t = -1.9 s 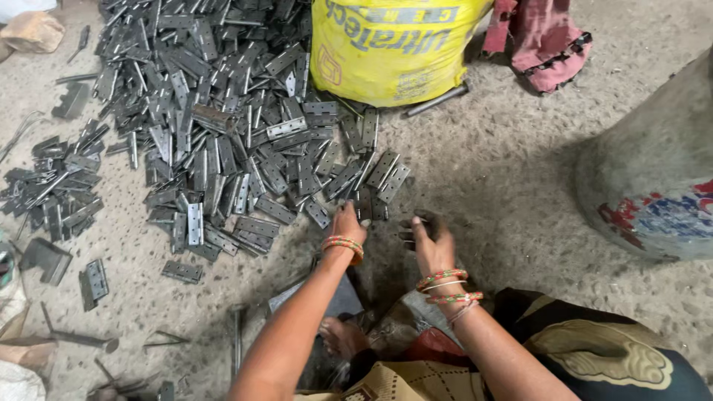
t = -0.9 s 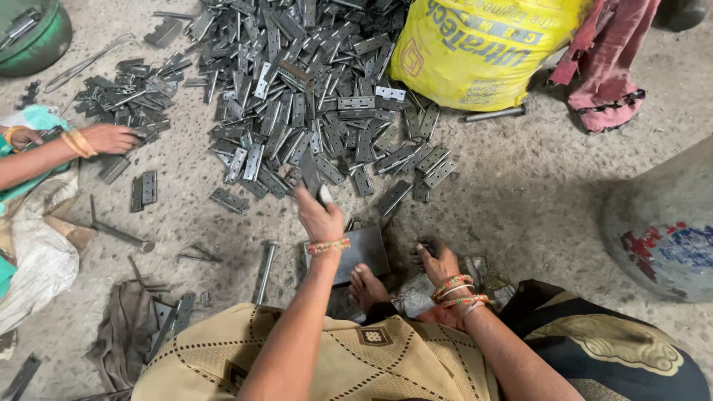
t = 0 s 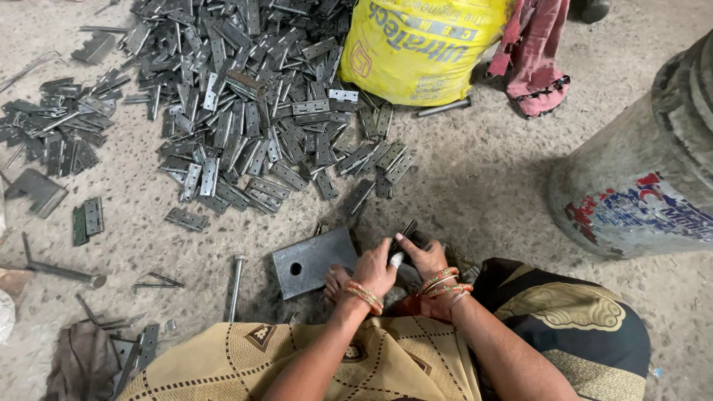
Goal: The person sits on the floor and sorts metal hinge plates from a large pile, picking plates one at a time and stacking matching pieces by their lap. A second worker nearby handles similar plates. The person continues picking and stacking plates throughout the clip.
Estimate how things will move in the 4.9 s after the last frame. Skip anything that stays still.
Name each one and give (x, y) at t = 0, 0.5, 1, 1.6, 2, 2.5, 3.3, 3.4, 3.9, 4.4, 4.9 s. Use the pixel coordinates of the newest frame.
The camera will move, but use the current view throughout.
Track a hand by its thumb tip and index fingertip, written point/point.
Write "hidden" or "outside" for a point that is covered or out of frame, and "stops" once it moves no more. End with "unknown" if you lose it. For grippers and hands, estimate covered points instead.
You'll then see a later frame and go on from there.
steel hinge: (402, 238) (392, 231) (387, 227) (393, 213) (403, 209) (399, 215) (400, 215) (400, 215) (400, 215) hidden hidden
steel hinge: (358, 197) (358, 197) (358, 197) (361, 187) (364, 190) (304, 167) (362, 227) (388, 243) (388, 237) (391, 213) (402, 207)
left hand: (395, 259)/(389, 245) (378, 238)/(379, 234) (370, 224)/(373, 229) (359, 187)/(353, 173) (359, 187)/(359, 173) (320, 180)/(314, 153) (354, 253)/(349, 232) (376, 260)/(377, 238) (377, 244)/(377, 230) (381, 225)/(374, 213) (393, 160)/(393, 149)
right hand: (400, 237)/(400, 241) (393, 224)/(394, 219) (391, 220)/(391, 218) (400, 209)/(408, 200) (406, 203)/(412, 193) (407, 214)/(409, 205) (392, 247)/(392, 242) (391, 244)/(391, 243) (398, 231)/(396, 231) (403, 207)/(415, 196) (398, 215)/(413, 198)

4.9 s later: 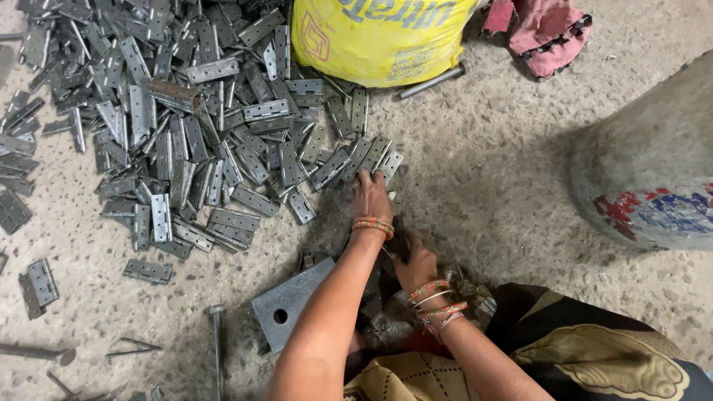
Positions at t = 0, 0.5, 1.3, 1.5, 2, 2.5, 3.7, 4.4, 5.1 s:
steel hinge: (398, 239) (392, 245) (392, 262) (392, 262) (392, 262) (392, 262) hidden hidden hidden
steel hinge: (389, 167) (366, 195) (312, 276) (359, 266) (393, 274) (402, 281) (400, 245) (395, 255) (388, 249)
steel hinge: (374, 199) (374, 199) (374, 199) (374, 199) (374, 199) (374, 199) (373, 188) (281, 201) (304, 269)
left hand: (379, 190)/(377, 176) (362, 210)/(355, 207) (314, 316)/(301, 309) (358, 328)/(343, 310) (383, 319)/(381, 302) (371, 339)/(372, 324) (390, 205)/(363, 185) (281, 235)/(279, 230) (300, 318)/(286, 307)
right hand: (394, 256)/(410, 232) (398, 265)/(408, 242) (392, 289)/(390, 272) (384, 302)/(385, 289) (394, 304)/(393, 281) (404, 292)/(402, 289) (416, 239)/(419, 222) (421, 245)/(423, 230) (374, 263)/(408, 249)

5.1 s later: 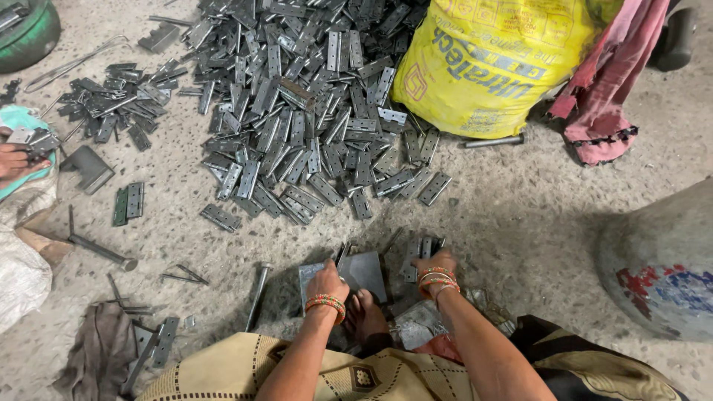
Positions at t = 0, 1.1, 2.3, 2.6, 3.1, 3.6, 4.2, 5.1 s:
steel hinge: (423, 252) outside hidden hidden hidden hidden hidden hidden
steel hinge: (341, 255) (337, 263) (412, 270) (432, 264) (435, 251) (428, 260) (439, 284) (451, 299)
steel hinge: (360, 204) (360, 204) (360, 204) (360, 204) (356, 197) (350, 223) (343, 258) (430, 276)
left hand: (340, 281)/(330, 269) (334, 283)/(326, 274) (402, 264)/(399, 261) (373, 223)/(364, 218) (375, 201)/(351, 191) (351, 231)/(343, 229) (344, 280)/(332, 267) (421, 309)/(415, 294)
right hand: (410, 258)/(440, 258) outside (426, 255)/(425, 259) (433, 241)/(439, 245) (426, 240)/(429, 239) (427, 247)/(425, 251) (435, 265)/(433, 267) (433, 290)/(438, 293)

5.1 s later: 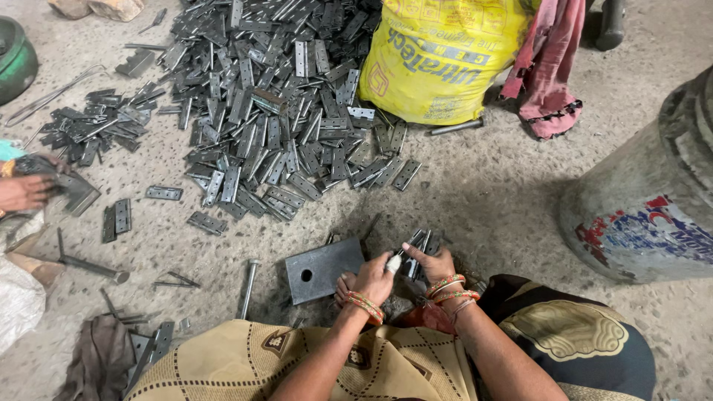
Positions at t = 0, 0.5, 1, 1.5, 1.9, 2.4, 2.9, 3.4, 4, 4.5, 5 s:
steel hinge: (409, 245) (407, 245) (399, 249) (399, 245) (405, 243) (407, 239) (413, 245) (426, 255) (438, 272) hidden hidden
steel hinge: (405, 175) (405, 175) (405, 175) (405, 175) (405, 175) (406, 176) (374, 205) (326, 246) (419, 270) stops
left hand: (397, 263)/(392, 253) (384, 263)/(389, 254) (379, 264)/(380, 257) (375, 240)/(376, 235) (399, 188)/(398, 178) (409, 171)/(405, 162) (384, 200)/(384, 197) (328, 259)/(321, 253) (399, 298)/(399, 280) (394, 281)/(392, 261) (388, 280)/(388, 263)
right hand: (407, 248)/(413, 251) (403, 248)/(409, 245) (407, 253)/(406, 247) (415, 225)/(401, 234) (406, 223)/(405, 230) (409, 221)/(408, 228) (415, 228)/(415, 234) (423, 247)/(422, 249) (414, 270)/(419, 275) (419, 266)/(418, 262) (410, 270)/(408, 259)

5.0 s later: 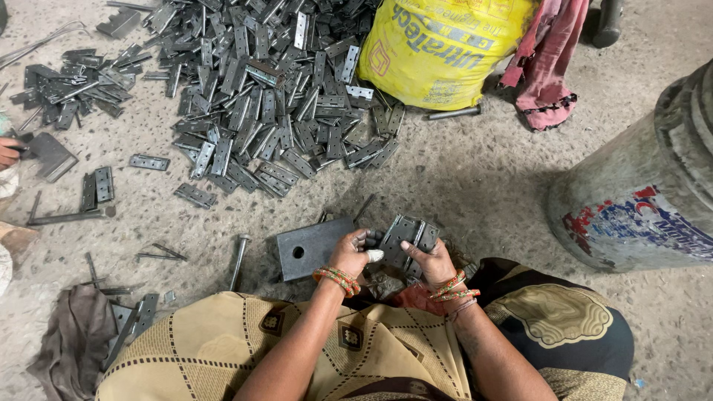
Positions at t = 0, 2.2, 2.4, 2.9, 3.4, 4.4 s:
steel hinge: (364, 153) (364, 153) (364, 153) (364, 153) (358, 144) (319, 147)
left hand: (381, 255)/(382, 238) (357, 227)/(356, 225) (355, 225)/(352, 223) (358, 173)/(355, 165) (365, 150)/(364, 135) (320, 160)/(320, 154)

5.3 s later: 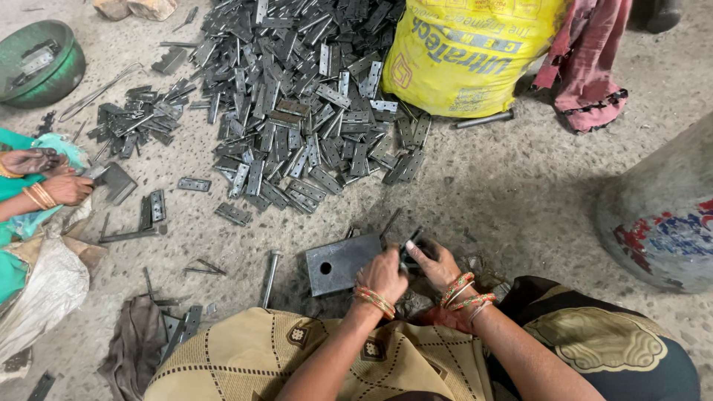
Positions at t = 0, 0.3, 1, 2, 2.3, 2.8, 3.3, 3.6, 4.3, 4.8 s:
steel hinge: (410, 245) (426, 242) (424, 247) (429, 224) (426, 220) (428, 217) (429, 214) (430, 211) (430, 211) hidden
steel hinge: hidden hidden hidden (349, 137) (350, 138) (355, 192) (331, 193) (359, 223) (407, 226) (430, 212)
left hand: (396, 272)/(389, 252) (418, 257)/(408, 246) (404, 257)/(402, 241) (354, 169)/(349, 154) (355, 167)/(350, 149) (348, 202)/(344, 195) (343, 211)/(335, 205) (363, 245)/(354, 236) (399, 228)/(398, 229) (366, 196)/(357, 185)
right hand: (411, 249)/(411, 245) (426, 240)/(425, 242) (427, 244)/(424, 247) (429, 223)/(436, 217) (434, 219)/(441, 208) (428, 220)/(431, 212) (421, 228)/(418, 221) (416, 231)/(414, 224) (417, 225)/(419, 209) (441, 213)/(441, 195)

